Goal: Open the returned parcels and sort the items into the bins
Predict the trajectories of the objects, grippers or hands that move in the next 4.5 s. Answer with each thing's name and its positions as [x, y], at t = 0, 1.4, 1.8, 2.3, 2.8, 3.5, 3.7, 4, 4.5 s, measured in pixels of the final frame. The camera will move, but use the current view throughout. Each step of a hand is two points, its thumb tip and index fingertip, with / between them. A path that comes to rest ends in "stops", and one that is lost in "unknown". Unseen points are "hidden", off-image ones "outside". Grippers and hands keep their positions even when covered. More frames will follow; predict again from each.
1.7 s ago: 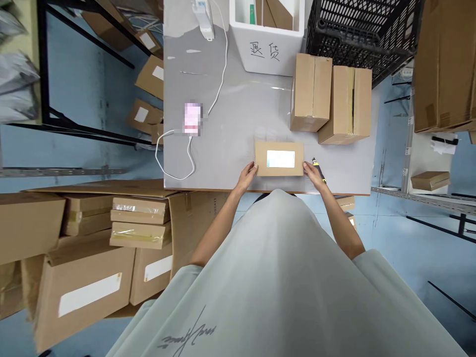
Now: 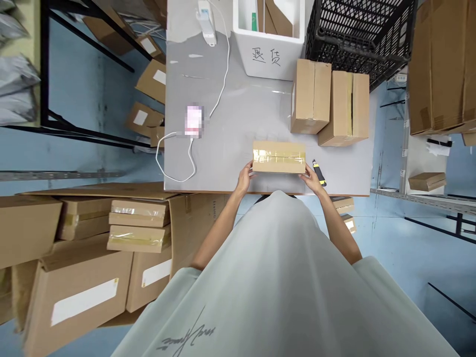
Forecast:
small taped cardboard parcel: [279, 158] [279, 158] [283, 160] [291, 164] [274, 160] [281, 161] [287, 159] [291, 164] [277, 165]
left hand: [248, 163]/[255, 160] [255, 160]/[252, 154] [256, 159]/[261, 159] [272, 165]/[270, 158] [261, 164]/[254, 157] [255, 160]/[257, 160] [262, 159]/[263, 163] [269, 161]/[268, 162] [254, 162]/[252, 160]

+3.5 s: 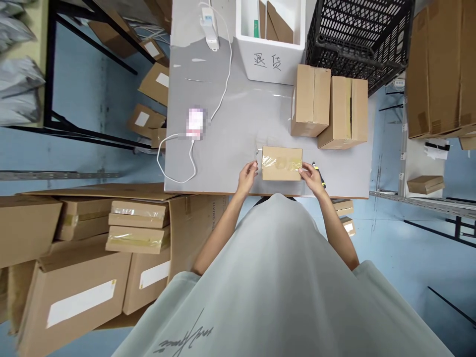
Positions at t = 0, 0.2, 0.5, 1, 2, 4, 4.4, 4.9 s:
small taped cardboard parcel: [282, 164] [288, 161] [291, 166] [278, 167] [287, 165] [267, 117] [265, 120] [287, 112]
left hand: [256, 162]/[258, 162] [262, 162]/[263, 165] [270, 163]/[269, 164] [255, 164]/[253, 162] [266, 162]/[263, 157] [250, 105]/[243, 101] [268, 129]/[253, 117] [284, 125]/[277, 114]
right hand: [300, 169]/[298, 162] [309, 167]/[312, 157] [317, 165]/[317, 158] [303, 163]/[294, 165] [310, 161]/[308, 159] [273, 148]/[274, 139] [278, 136]/[286, 130] [296, 136]/[299, 133]

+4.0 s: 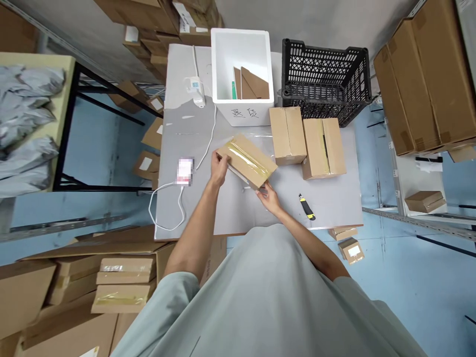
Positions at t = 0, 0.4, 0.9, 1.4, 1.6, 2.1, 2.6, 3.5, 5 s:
small taped cardboard parcel: [247, 162] [247, 163] [268, 153] [284, 155] [274, 172] [262, 198] [256, 202] [252, 204] [250, 205]
black and yellow utility knife: [306, 207] [306, 207] [306, 207] [306, 207] [306, 207] [304, 203] [302, 204] [245, 213] [242, 209]
cardboard parcel with clear tape: [288, 134] [288, 134] [288, 134] [313, 135] stops
cardboard parcel with slit yellow tape: [324, 148] [324, 148] [324, 148] [347, 150] stops
left hand: [230, 154]/[225, 149] [250, 173]/[237, 161] [266, 166]/[259, 154] [282, 166]/[276, 154] [266, 186]/[263, 170] [257, 209]/[244, 191] [246, 221]/[248, 190] [236, 230]/[227, 193] [234, 230]/[228, 192]
right hand: [254, 192]/[257, 180] [260, 177]/[270, 167] [278, 174]/[282, 170] [294, 173]/[298, 172] [282, 195]/[286, 191] [302, 205]/[306, 199] [302, 209]/[302, 207] [251, 214]/[248, 209] [247, 208]/[252, 207]

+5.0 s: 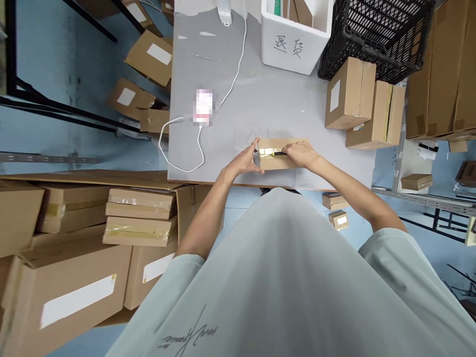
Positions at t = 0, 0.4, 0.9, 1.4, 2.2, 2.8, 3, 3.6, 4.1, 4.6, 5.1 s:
small taped cardboard parcel: [281, 155] [282, 152] [284, 155] [282, 153] [285, 153] [284, 152] [282, 150] [274, 151] [290, 135] [288, 136] [286, 138]
black and yellow utility knife: [283, 152] [319, 150] [328, 154] [322, 158] [320, 160] [318, 172] [325, 173] [318, 166] [322, 161] [323, 148] [323, 147]
left hand: [265, 176]/[258, 138] [265, 173]/[255, 135] [273, 172]/[264, 133] [288, 170]/[293, 139] [294, 173]/[293, 138] [293, 172]/[294, 137] [294, 161]/[284, 129] [274, 162]/[282, 140] [298, 158]/[289, 127] [286, 157]/[288, 122] [283, 159]/[288, 124]
right hand: [283, 154]/[284, 155] [322, 153]/[320, 152] [330, 157]/[325, 156] [318, 159]/[309, 155] [318, 160]/[307, 156] [317, 174]/[306, 169] [325, 174]/[315, 172] [318, 166]/[308, 167] [323, 159]/[314, 159] [322, 148]/[314, 144] [321, 147]/[312, 143]

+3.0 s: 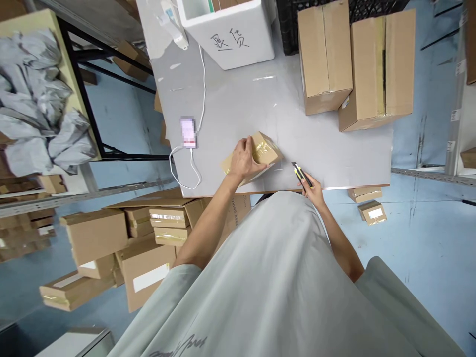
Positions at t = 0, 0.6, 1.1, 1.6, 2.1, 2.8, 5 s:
small taped cardboard parcel: [252, 158] [243, 161] [255, 140] [255, 140] [255, 143] [254, 142] [248, 154]
black and yellow utility knife: [302, 176] [272, 172] [271, 165] [286, 142] [289, 138] [290, 133] [222, 173]
left hand: [269, 166]/[250, 134] [245, 173]/[250, 146] [269, 163]/[255, 129] [258, 164]/[252, 125] [257, 165]/[252, 127] [257, 166]/[253, 127] [233, 171]/[229, 166]
right hand: [300, 178]/[298, 172] [287, 171]/[287, 170] [292, 161]/[291, 159] [292, 147]/[291, 141] [290, 146]/[288, 139] [290, 145]/[288, 139] [292, 161]/[300, 158]

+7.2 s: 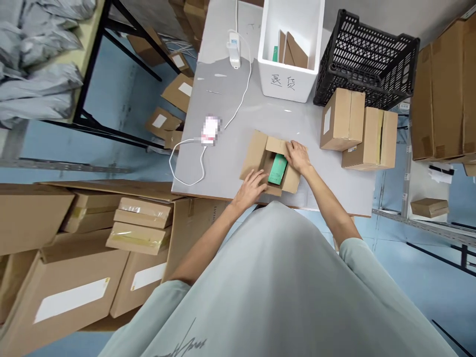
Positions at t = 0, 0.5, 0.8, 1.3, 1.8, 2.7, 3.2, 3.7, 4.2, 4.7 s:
small taped cardboard parcel: [271, 165] [267, 161] [267, 159] [266, 158] [276, 154] [263, 152] stops
green and pink product box: [277, 170] [277, 170] [277, 170] [276, 161] [272, 138] [284, 163] [290, 162] [283, 159] [290, 161] [291, 164]
left hand: [264, 189]/[263, 192] [237, 173]/[241, 169] [252, 174]/[250, 163] [269, 172]/[274, 162] [266, 157]/[261, 135] [279, 173]/[273, 156] [278, 176]/[277, 164] [284, 180]/[274, 170] [285, 183]/[283, 175] [284, 184]/[276, 169]
right hand: [281, 156]/[286, 143] [306, 157]/[303, 162] [290, 172]/[294, 162] [286, 178]/[289, 162] [285, 171]/[291, 161] [286, 174]/[287, 162] [291, 167]/[290, 163] [287, 164]/[296, 152] [295, 165]/[290, 155] [290, 168]/[290, 159]

